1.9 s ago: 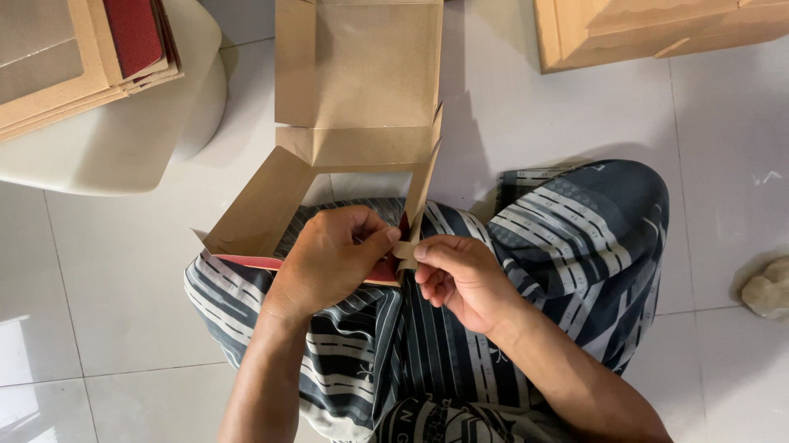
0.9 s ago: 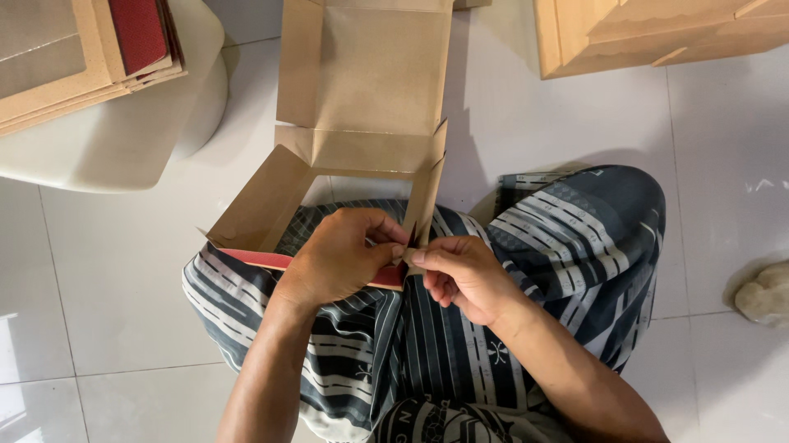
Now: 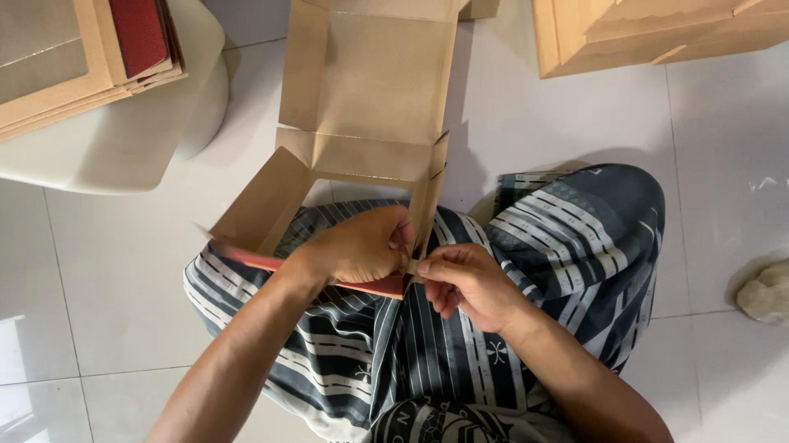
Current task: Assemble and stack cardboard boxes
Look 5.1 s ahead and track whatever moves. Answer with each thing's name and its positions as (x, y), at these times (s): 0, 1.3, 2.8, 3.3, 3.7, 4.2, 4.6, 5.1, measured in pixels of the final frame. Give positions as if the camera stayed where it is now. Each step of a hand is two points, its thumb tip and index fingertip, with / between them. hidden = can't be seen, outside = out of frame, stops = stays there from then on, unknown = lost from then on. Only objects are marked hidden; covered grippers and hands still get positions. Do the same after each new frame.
red and brown cardboard window box: (360, 158) (360, 149) (386, 124) (386, 132) (369, 147) (373, 149) (368, 151) (374, 164)
left hand: (404, 258)/(410, 246) (204, 202)/(193, 209) (389, 227)/(399, 235) (393, 247)/(396, 221) (413, 245)/(385, 222) (428, 246)/(396, 222) (432, 250)/(405, 223) (434, 275)/(418, 258)
right hand: (419, 267)/(421, 279) (441, 265)/(439, 263) (434, 209)/(445, 207) (433, 236)/(439, 243) (442, 221)/(449, 235) (440, 228)/(450, 246) (435, 230)/(445, 249) (444, 259)/(435, 257)

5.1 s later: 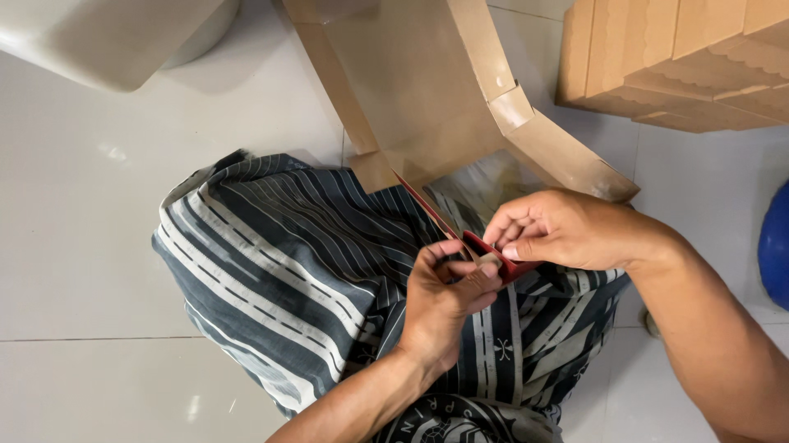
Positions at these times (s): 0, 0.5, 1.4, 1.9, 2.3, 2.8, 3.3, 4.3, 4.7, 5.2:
red and brown cardboard window box: (441, 141) (435, 151) (438, 153) (434, 150) (433, 146) (428, 149) (419, 141) (479, 231) (510, 222) (496, 187)
left hand: (493, 267)/(460, 248) (500, 280)/(472, 263) (484, 308)/(496, 287) (465, 289)/(478, 278) (460, 275)/(477, 266) (470, 279)/(477, 270) (464, 267)/(460, 262) (362, 152)/(375, 142) (392, 166)/(407, 140) (336, 141)/(342, 127)
right hand: (501, 253)/(484, 250) (502, 269)/(488, 261) (507, 279)/(477, 247) (493, 275)/(465, 254) (484, 272)/(469, 246) (492, 265)/(476, 248) (497, 282)/(489, 260) (477, 419)/(477, 410) (637, 245)/(655, 192) (641, 109)/(630, 111)

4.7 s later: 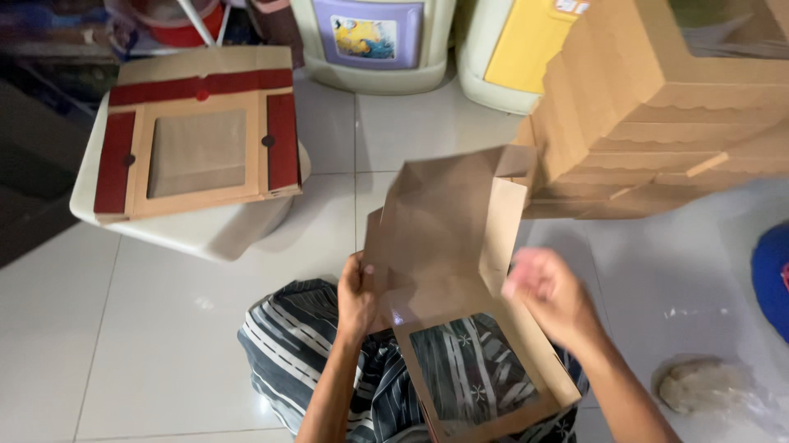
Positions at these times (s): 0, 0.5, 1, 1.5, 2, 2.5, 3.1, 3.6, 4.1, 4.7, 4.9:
red and brown cardboard window box: (450, 293) (423, 269) (438, 251) (446, 294) (440, 277) (445, 272) (446, 263) (438, 263) (435, 266) (441, 267) (444, 266)
left hand: (370, 267)/(377, 252) (329, 255)/(332, 249) (422, 288)/(454, 289) (433, 265)/(429, 286) (424, 279)/(434, 276) (467, 285)/(472, 274) (461, 280)/(455, 277) (471, 279)/(466, 275) (471, 283)/(459, 284) (453, 285)/(454, 274) (453, 282)/(456, 273)
right hand: (510, 291)/(519, 260) (504, 216)/(505, 217) (513, 249)/(498, 255) (496, 276)/(483, 275) (503, 265)/(496, 251) (497, 270)/(497, 257) (488, 278)/(489, 271) (481, 274)/(477, 274) (482, 275)/(478, 281) (483, 279)/(482, 289) (483, 282)/(482, 293)

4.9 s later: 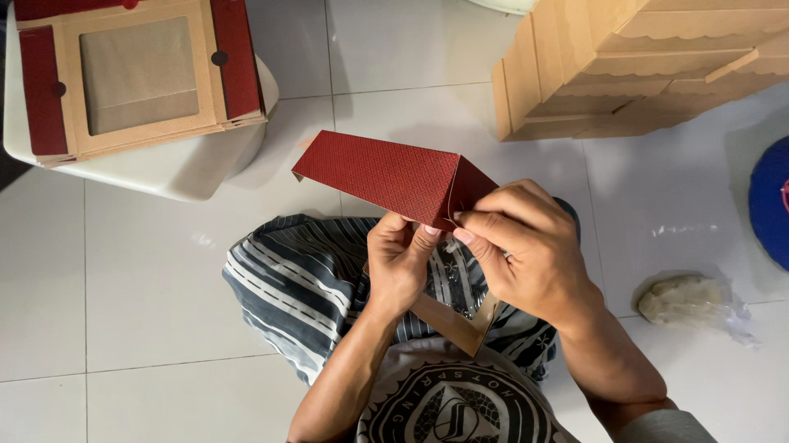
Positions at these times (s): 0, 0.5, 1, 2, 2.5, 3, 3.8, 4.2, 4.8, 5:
red and brown cardboard window box: (422, 203) (415, 206) (423, 207) (417, 200) (408, 204) (401, 162) (453, 133) (470, 118) (453, 138) (445, 145)
left hand: (434, 220)/(437, 209) (442, 217)/(447, 209) (442, 220)/(454, 211) (358, 155)/(365, 177) (294, 147)/(308, 157) (490, 196)/(479, 191) (357, 100)/(363, 98) (373, 132)/(373, 69) (364, 127)/(363, 86) (387, 114)/(392, 99)
right hand: (462, 221)/(460, 233) (458, 228)/(459, 230) (439, 235)/(468, 196) (473, 196)/(474, 165) (470, 255)/(492, 214) (463, 215)/(491, 147) (549, 98)/(569, 62) (541, 135)/(558, 122) (432, 123)/(443, 129) (433, 108)/(445, 110)

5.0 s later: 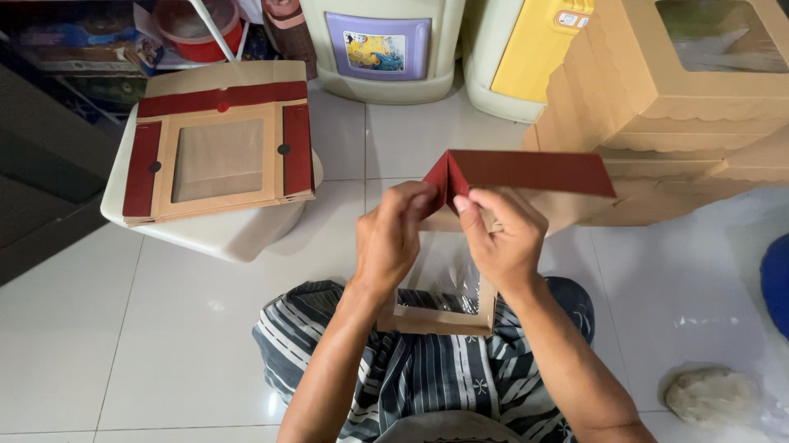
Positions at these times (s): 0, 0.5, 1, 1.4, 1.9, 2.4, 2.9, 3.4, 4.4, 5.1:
red and brown cardboard window box: (469, 224) (498, 196) (546, 210) (484, 206) (471, 196) (475, 201) (475, 201) (472, 198) (477, 198) (441, 206)
left hand: (422, 198)/(427, 188) (443, 191)/(444, 181) (426, 226)/(428, 204) (413, 235)/(417, 222) (432, 244)/(433, 229) (427, 249)/(439, 241) (431, 250)/(438, 246) (431, 248)/(436, 247) (467, 270)/(465, 214) (442, 253)/(352, 203)
right hand: (460, 195)/(468, 198) (547, 175)/(562, 168) (519, 203)/(525, 197) (464, 224)/(471, 216) (461, 232)/(464, 232) (457, 237)/(461, 246) (455, 238)/(461, 245) (468, 231)/(454, 235) (456, 242)/(448, 217) (463, 244)/(459, 250)

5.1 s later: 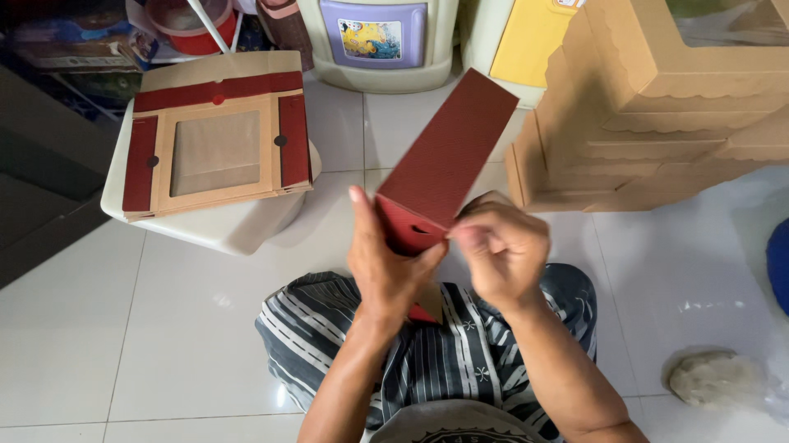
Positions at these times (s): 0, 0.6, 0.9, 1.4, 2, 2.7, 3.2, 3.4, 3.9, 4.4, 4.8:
red and brown cardboard window box: (438, 191) (362, 192) (393, 185) (430, 225) (432, 174) (420, 180) (440, 227) (441, 233) (449, 242) (428, 258) (422, 263)
left hand: (440, 240)/(348, 190) (262, 184)/(237, 147) (287, 176)/(268, 153) (343, 206)/(345, 198) (332, 198)/(313, 153) (375, 237)/(374, 230) (392, 243)/(389, 224) (391, 229)/(389, 221) (455, 277)/(441, 223) (450, 290)/(450, 280) (462, 291)/(466, 276)
right hand: (459, 227)/(455, 235) (499, 215)/(514, 162) (533, 195)/(539, 197) (495, 243)/(492, 247) (584, 211)/(609, 204) (515, 266)/(555, 238) (486, 287)/(513, 218) (482, 257)/(513, 195) (452, 274)/(492, 217) (469, 295)/(478, 276) (476, 284)/(472, 274)

